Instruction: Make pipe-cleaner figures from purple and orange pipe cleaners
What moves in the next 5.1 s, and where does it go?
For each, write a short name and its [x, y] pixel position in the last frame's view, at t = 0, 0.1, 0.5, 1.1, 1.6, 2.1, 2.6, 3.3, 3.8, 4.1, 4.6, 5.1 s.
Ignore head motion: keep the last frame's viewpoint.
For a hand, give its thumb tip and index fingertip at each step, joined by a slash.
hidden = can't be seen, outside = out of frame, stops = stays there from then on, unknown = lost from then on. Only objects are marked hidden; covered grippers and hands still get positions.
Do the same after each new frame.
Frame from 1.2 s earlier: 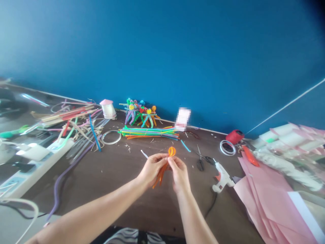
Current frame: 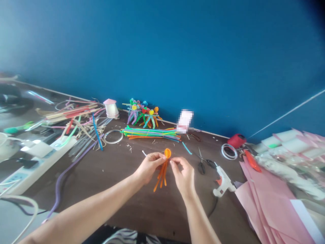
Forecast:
orange pipe-cleaner figure: [164, 168] [162, 168] [160, 169] [161, 170] [164, 159] [166, 160] [165, 158] [165, 163] [165, 161] [170, 158] [171, 163] [172, 165]
left hand: [166, 157]/[165, 160] [166, 157]/[165, 160] [167, 158]/[165, 161] [168, 161]/[167, 160] [168, 160]/[168, 159] [168, 160]/[168, 161] [169, 159]/[168, 160] [172, 154]/[170, 154] [169, 155]/[167, 155] [169, 158]/[169, 158] [167, 160]/[170, 162] [168, 163]/[171, 164]
right hand: [173, 161]/[171, 161] [174, 161]/[170, 160] [173, 163]/[167, 160] [174, 157]/[172, 157] [173, 158]/[168, 154] [172, 157]/[168, 159] [173, 155]/[168, 155] [177, 152]/[174, 153] [178, 156]/[175, 155] [178, 159]/[174, 159] [175, 160]/[174, 167] [175, 160]/[176, 168]

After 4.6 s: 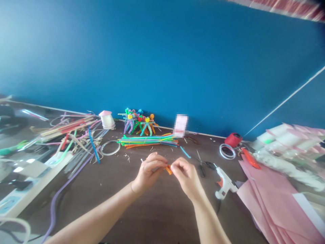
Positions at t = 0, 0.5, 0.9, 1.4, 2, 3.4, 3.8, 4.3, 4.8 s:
orange pipe-cleaner figure: [169, 169] [170, 171] [163, 166] [162, 168] [163, 170] [162, 165] [162, 162] [164, 169] [167, 174]
left hand: [164, 167]/[168, 168] [166, 169]/[169, 171] [166, 161]/[165, 162] [162, 159]/[163, 155] [166, 161]/[166, 162] [165, 162]/[166, 161] [161, 158]/[164, 157] [165, 160]/[163, 163] [169, 166]/[167, 168]
right hand: [173, 166]/[172, 173] [172, 166]/[174, 174] [180, 161]/[177, 160] [162, 171]/[162, 173] [164, 170]/[161, 174] [165, 175]/[164, 176] [168, 171]/[167, 174] [169, 168]/[165, 173] [168, 171]/[168, 174]

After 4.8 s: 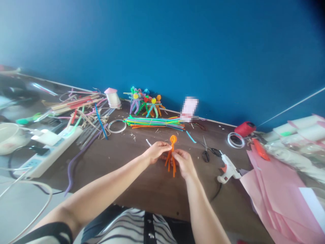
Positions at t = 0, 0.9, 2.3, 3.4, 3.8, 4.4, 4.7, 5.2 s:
orange pipe-cleaner figure: [171, 155] [171, 146] [174, 160] [162, 153] [160, 148] [162, 144] stops
left hand: [174, 147]/[172, 150] [172, 145]/[171, 146] [172, 155]/[170, 159] [164, 148]/[166, 149] [161, 142]/[162, 141] [162, 137]/[164, 135] [162, 138]/[164, 136] [160, 133]/[162, 132]
right hand: [172, 152]/[172, 155] [172, 151]/[170, 150] [175, 154]/[174, 145] [167, 157]/[166, 161] [171, 157]/[170, 161] [159, 156]/[160, 166] [161, 157]/[161, 165] [165, 162]/[164, 156]

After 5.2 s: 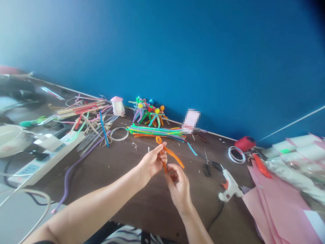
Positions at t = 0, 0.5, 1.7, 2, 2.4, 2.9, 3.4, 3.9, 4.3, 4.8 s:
left hand: [163, 145]/[165, 143] [165, 147]/[167, 145] [168, 149]/[171, 148] [168, 148]/[171, 147] [169, 148]/[172, 146] [170, 149]/[173, 148] [166, 145]/[168, 145] [167, 147]/[171, 146] [167, 150]/[170, 148] [172, 159]/[173, 160]
right hand: [167, 175]/[166, 168] [167, 176]/[160, 170] [166, 178]/[162, 181] [165, 176]/[165, 179] [161, 172]/[166, 174] [162, 172]/[165, 177] [164, 175]/[166, 166] [173, 168]/[170, 170] [176, 166]/[172, 173] [172, 167]/[171, 173]

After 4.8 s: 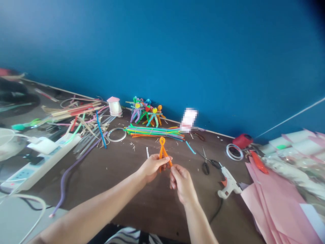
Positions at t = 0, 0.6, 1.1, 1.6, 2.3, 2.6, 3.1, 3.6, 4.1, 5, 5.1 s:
left hand: [170, 158]/[171, 159] [168, 157]/[172, 158] [171, 161]/[172, 160] [171, 162]/[169, 162] [171, 162]/[169, 163] [171, 162]/[168, 162] [171, 167]/[168, 166] [169, 160]/[166, 159] [173, 169]/[169, 168] [172, 175]/[171, 172] [172, 175]/[170, 173]
right hand: [171, 166]/[169, 173] [171, 168]/[167, 173] [172, 169]/[167, 174] [171, 169]/[170, 172] [171, 168]/[170, 172] [172, 169]/[171, 171] [171, 172]/[169, 176] [176, 170]/[175, 169] [172, 172]/[168, 171] [174, 177]/[171, 182] [174, 177]/[172, 183]

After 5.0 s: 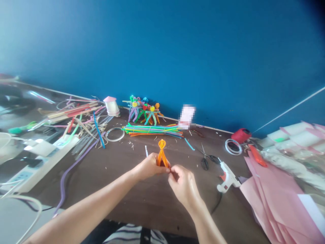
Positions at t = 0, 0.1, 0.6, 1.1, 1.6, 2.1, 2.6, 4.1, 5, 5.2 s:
orange pipe-cleaner figure: [162, 157] [161, 157] [160, 158] [161, 158] [160, 156] [161, 157] [163, 157] [157, 159] [154, 159] [154, 160]
left hand: [170, 171]/[169, 169] [171, 171]/[168, 169] [172, 167]/[170, 168] [171, 167]/[171, 166] [170, 166]/[170, 160] [170, 167]/[170, 168] [169, 166]/[170, 160] [159, 150]/[161, 150] [158, 150]/[160, 154] [159, 150]/[161, 153]
right hand: [173, 173]/[170, 178] [173, 173]/[171, 180] [174, 171]/[172, 175] [172, 171]/[172, 175] [168, 168]/[169, 175] [167, 170]/[168, 176] [168, 168]/[169, 175] [174, 159]/[171, 161] [173, 136]/[170, 127] [167, 134]/[164, 124]

